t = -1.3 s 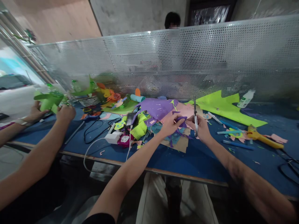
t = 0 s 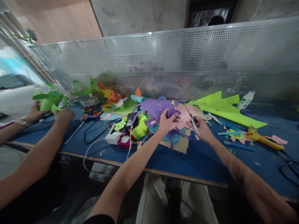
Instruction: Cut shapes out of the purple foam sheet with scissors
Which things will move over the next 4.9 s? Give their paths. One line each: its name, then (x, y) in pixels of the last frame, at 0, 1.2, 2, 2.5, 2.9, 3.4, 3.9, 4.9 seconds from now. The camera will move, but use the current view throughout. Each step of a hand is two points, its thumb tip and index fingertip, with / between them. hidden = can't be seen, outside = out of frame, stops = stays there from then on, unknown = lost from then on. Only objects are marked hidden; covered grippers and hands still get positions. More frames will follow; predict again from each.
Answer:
metal scissors: (193, 121) (187, 124) (187, 124) (188, 124) (190, 125) (192, 124) (194, 121) (199, 116)
small purple foam piece: (173, 114) (172, 116) (173, 116) (173, 115) (175, 116) (175, 116) (176, 117) (178, 118)
left hand: (179, 113)/(174, 114) (179, 114)/(180, 118) (180, 114)/(181, 118) (180, 114)/(181, 120) (182, 117)/(183, 121) (182, 116)/(182, 123) (183, 117)/(182, 124) (184, 118)/(183, 122)
right hand: (186, 124)/(191, 125) (183, 127)/(187, 130) (185, 127)/(187, 131) (185, 128)/(191, 132) (190, 129)/(191, 131) (190, 129)/(190, 130) unknown

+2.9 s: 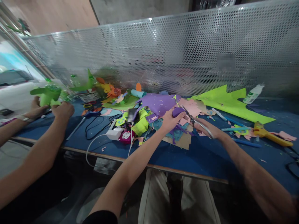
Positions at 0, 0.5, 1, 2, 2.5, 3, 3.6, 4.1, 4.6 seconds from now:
metal scissors: (193, 121) (195, 120) (197, 117) (203, 111) (201, 113) (206, 111) (201, 114) (207, 109) (195, 119)
small purple foam piece: (178, 112) (177, 112) (178, 112) (181, 114) (183, 116) (181, 113) (184, 116) (177, 110) (177, 111)
left hand: (185, 112)/(185, 117) (185, 112)/(184, 119) (186, 113)/(185, 120) (187, 114)/(186, 118) (189, 117)/(187, 121) (187, 114)/(184, 120) (190, 117)/(186, 122) (182, 110)/(179, 116) (183, 110)/(182, 115)

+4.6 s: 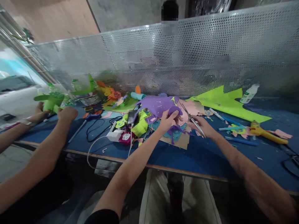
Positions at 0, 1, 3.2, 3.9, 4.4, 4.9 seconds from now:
metal scissors: (192, 119) (187, 121) (188, 121) (199, 113) hidden hidden
small purple foam piece: (175, 112) (175, 114) (177, 115) (179, 115) (185, 119) (186, 119)
left hand: (179, 111)/(180, 116) (181, 114)/(180, 118) (181, 117)/(180, 121) (179, 116)/(184, 111) (187, 126)/(188, 114) (185, 126)/(185, 113)
right hand: (187, 125)/(190, 125) (186, 125)/(188, 130) (187, 125)/(191, 130) (197, 117)/(203, 120) (192, 118)/(191, 115) (189, 123)/(189, 115)

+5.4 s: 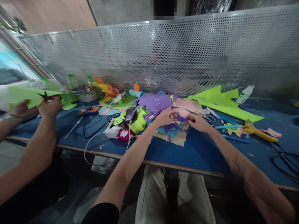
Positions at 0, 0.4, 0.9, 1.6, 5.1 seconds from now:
small purple foam piece: (183, 118) (184, 117) (196, 113) (190, 120) hidden
large purple foam sheet: (156, 102) (156, 102) (155, 101) (156, 101) (169, 108)
left hand: (178, 120)/(179, 114) (180, 115)/(177, 106) (160, 101)/(161, 108) (176, 113)/(176, 115) (175, 114)/(174, 117)
right hand: (188, 122)/(186, 120) (189, 116)/(190, 117) (200, 109)/(202, 112) (184, 123)/(185, 124) (192, 115)/(194, 116)

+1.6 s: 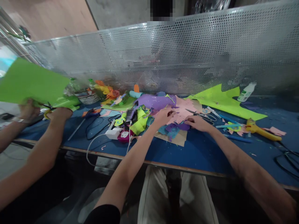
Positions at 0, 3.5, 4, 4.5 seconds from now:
large purple foam sheet: (156, 102) (169, 108) stops
right hand: (185, 123)/(185, 124) (192, 115)/(195, 116) (192, 118)/(193, 119) (192, 118)/(193, 119)

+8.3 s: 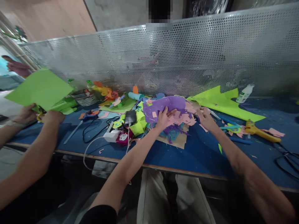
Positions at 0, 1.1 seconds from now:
right hand: (197, 110)/(196, 110) (196, 112)/(194, 118)

